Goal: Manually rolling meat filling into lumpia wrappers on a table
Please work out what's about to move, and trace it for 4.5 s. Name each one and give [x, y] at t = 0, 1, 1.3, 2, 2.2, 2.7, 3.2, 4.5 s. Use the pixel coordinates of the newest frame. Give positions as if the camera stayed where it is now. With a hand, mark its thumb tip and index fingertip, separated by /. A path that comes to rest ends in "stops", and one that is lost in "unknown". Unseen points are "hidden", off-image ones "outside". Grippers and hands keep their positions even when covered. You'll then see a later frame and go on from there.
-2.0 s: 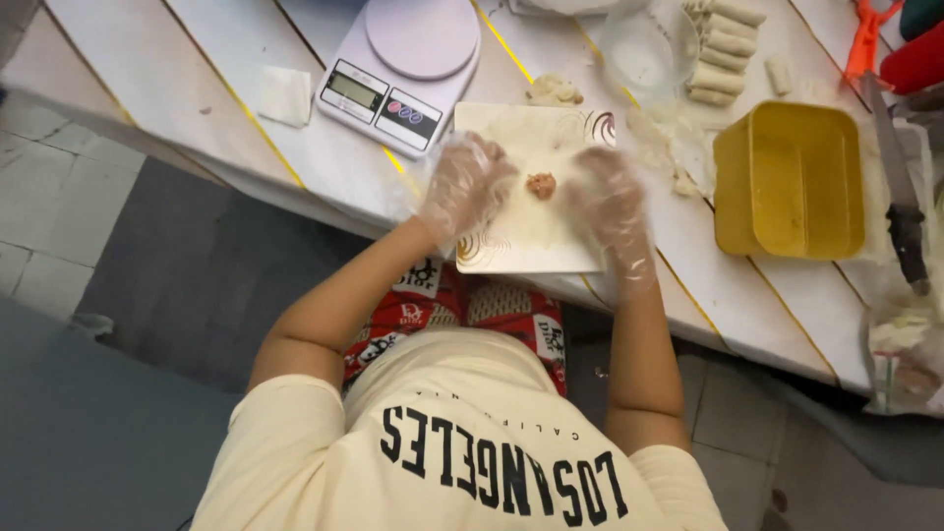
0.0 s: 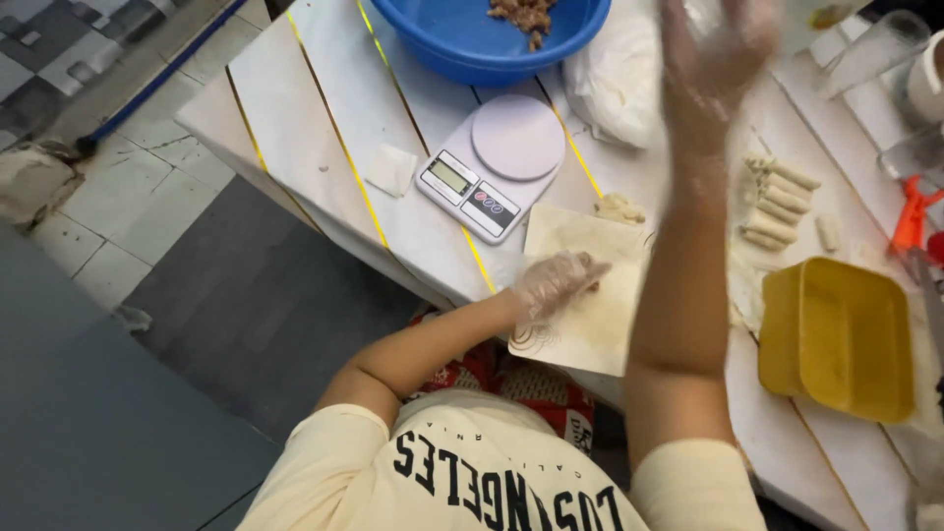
small portion of meat filling: [592, 285] [597, 305] stops
left hand: [586, 277]/[603, 267] [577, 283]/[575, 281] [598, 312]/[600, 303] [587, 330]/[598, 306] [562, 301]/[567, 285] [550, 277]/[553, 271] [544, 277]/[552, 265] [481, 58]/[475, 52]

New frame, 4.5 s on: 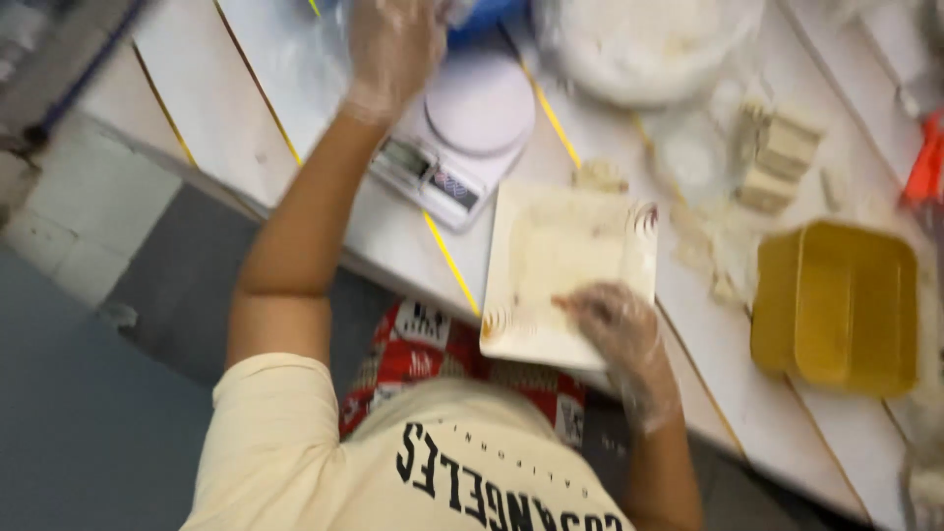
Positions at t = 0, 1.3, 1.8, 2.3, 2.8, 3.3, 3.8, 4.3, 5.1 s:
thin lumpia wrapper: [569, 267] [569, 267] [569, 267] [569, 267] [569, 267] [569, 267] [569, 267] [582, 257] [592, 262]
left hand: [423, 15]/[415, 9] [532, 229]/[541, 217] [554, 292]/[562, 269] [551, 297]/[554, 289] [557, 297]/[564, 290] [562, 298]/[565, 293] [549, 304]/[558, 293] [557, 277]/[554, 259] [523, 258]/[534, 249]
right hand: [569, 312]/[566, 304] [574, 296]/[577, 285] [571, 303]/[576, 289] [571, 303]/[573, 287] [572, 304]/[577, 286] [573, 294]/[573, 287] [578, 304]/[580, 290] [581, 303]/[585, 284] [559, 279]/[564, 267]

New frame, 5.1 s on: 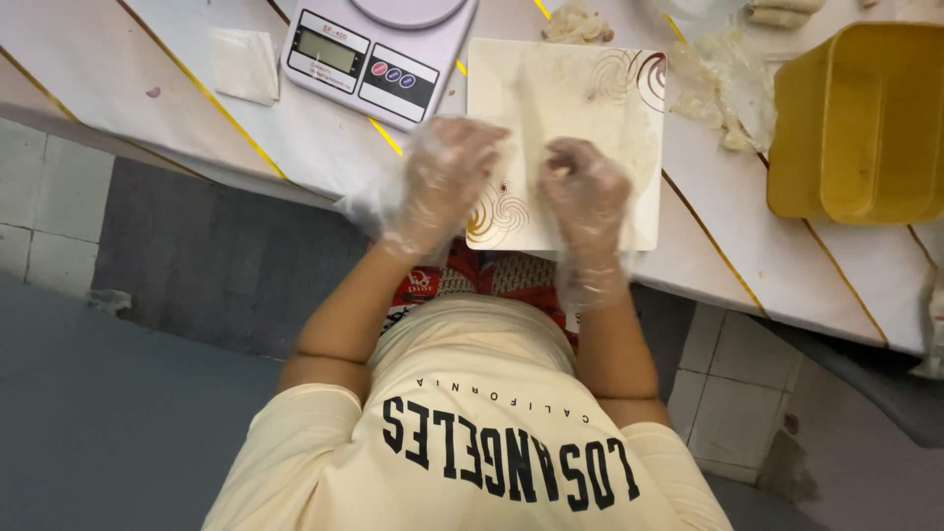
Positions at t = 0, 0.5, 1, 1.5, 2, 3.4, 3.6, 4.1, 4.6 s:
left hand: [498, 153]/[509, 138] [518, 170]/[528, 170] [491, 89]/[503, 61] [510, 125]/[542, 114] [552, 175]/[568, 162] [531, 173]/[533, 180] [528, 165]/[528, 169] [525, 177]/[548, 160] [531, 188]/[544, 177]
right hand: [545, 169]/[549, 153] [578, 171]/[574, 160] [579, 176]/[562, 160] [625, 149]/[651, 128] [628, 119]/[639, 97] [582, 141]/[569, 118] [566, 147]/[557, 127] [576, 158]/[576, 125] [589, 152]/[564, 113]

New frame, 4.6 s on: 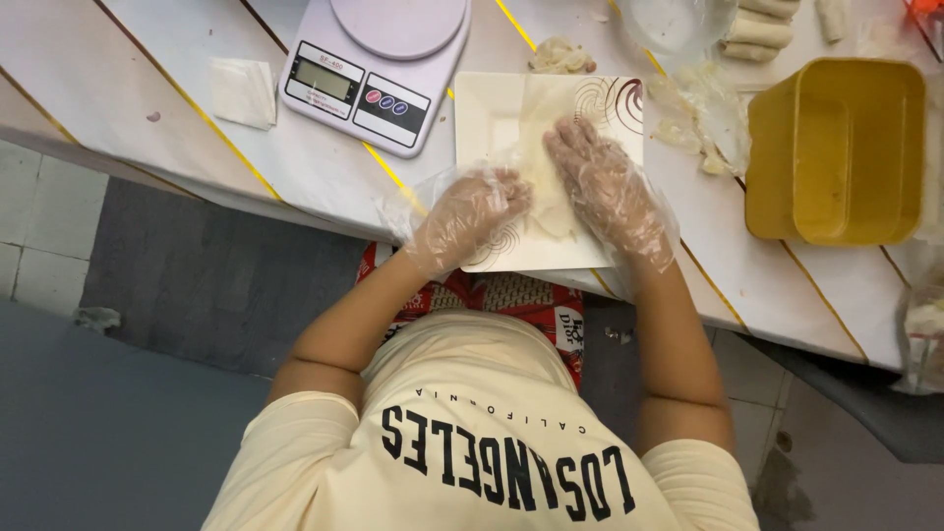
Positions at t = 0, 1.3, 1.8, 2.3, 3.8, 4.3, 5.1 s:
left hand: [516, 210]/[529, 200] [527, 166]/[531, 150] [488, 50]/[534, 38] [520, 88]/[564, 65] [517, 205]/[515, 197] [510, 227]/[512, 208] [517, 217]/[518, 207]
right hand: [572, 176]/[547, 140] [549, 216]/[548, 213] [563, 201]/[551, 172] [595, 196]/[561, 168] [572, 235]/[552, 194] [551, 222]/[547, 220] [555, 223]/[554, 215]

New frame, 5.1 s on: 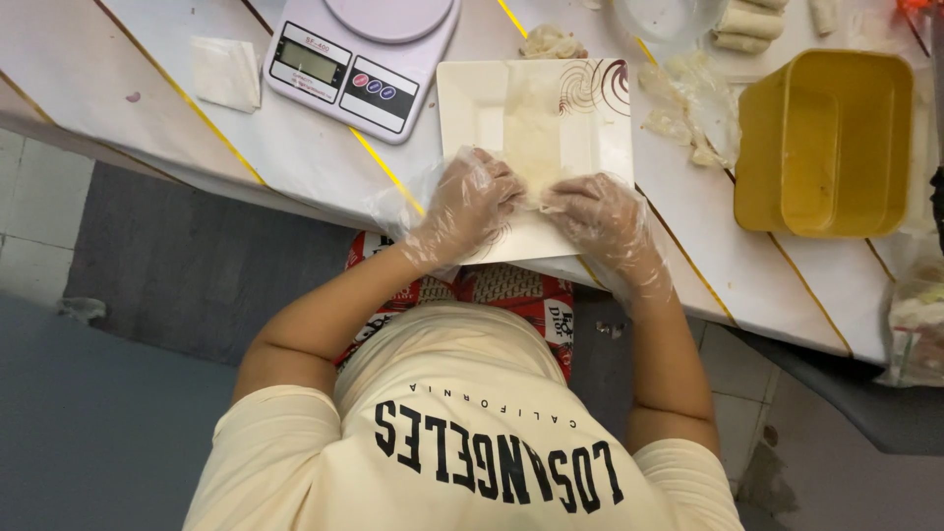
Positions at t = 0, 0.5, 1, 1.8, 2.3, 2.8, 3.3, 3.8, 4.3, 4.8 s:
thin lumpia wrapper: [533, 146] [534, 144] [533, 143] [536, 142] [535, 141] [534, 134] stops
left hand: [512, 207]/[513, 197] [518, 197]/[515, 186] [520, 205]/[515, 210] [512, 209]/[505, 208] [515, 191]/[513, 197] [518, 168]/[518, 181] [525, 169]/[521, 171] [530, 161]/[521, 166] [517, 169]/[514, 178] [520, 160]/[513, 176]
right hand: [550, 213]/[550, 204] [547, 187]/[557, 186] [542, 191]/[556, 187] [543, 199]/[545, 197] [539, 184]/[543, 180] [538, 191]/[539, 186] [534, 191]/[534, 185] [537, 184]/[538, 181] [540, 175]/[546, 175] [533, 181]/[532, 178]

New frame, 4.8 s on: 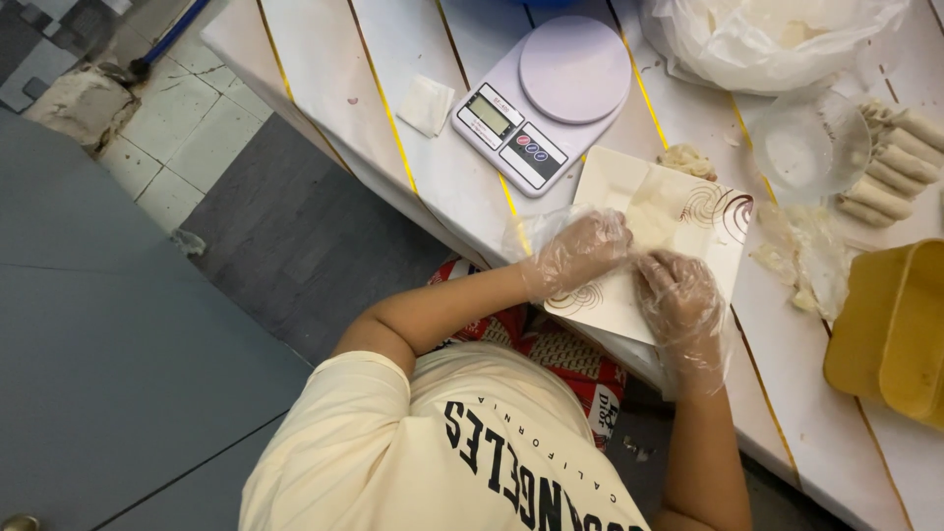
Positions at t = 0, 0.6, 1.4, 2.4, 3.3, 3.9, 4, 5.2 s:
thin lumpia wrapper: [652, 224] [654, 221] [653, 215] [656, 215] [658, 219] [662, 218] [666, 223] [661, 207]
left hand: [628, 246]/[616, 257] [633, 240]/[624, 252] [629, 240]/[616, 241] [626, 223]/[617, 230] [617, 232]/[628, 243] [622, 211]/[616, 239] [629, 219]/[622, 238] [643, 226]/[641, 228]
right hand: [638, 267]/[640, 263] [645, 259]/[645, 260] [633, 265]/[635, 260] [640, 262]/[648, 250] [640, 256]/[647, 251] [647, 253]/[647, 252] [653, 256]/[647, 256] [651, 252]/[653, 242]

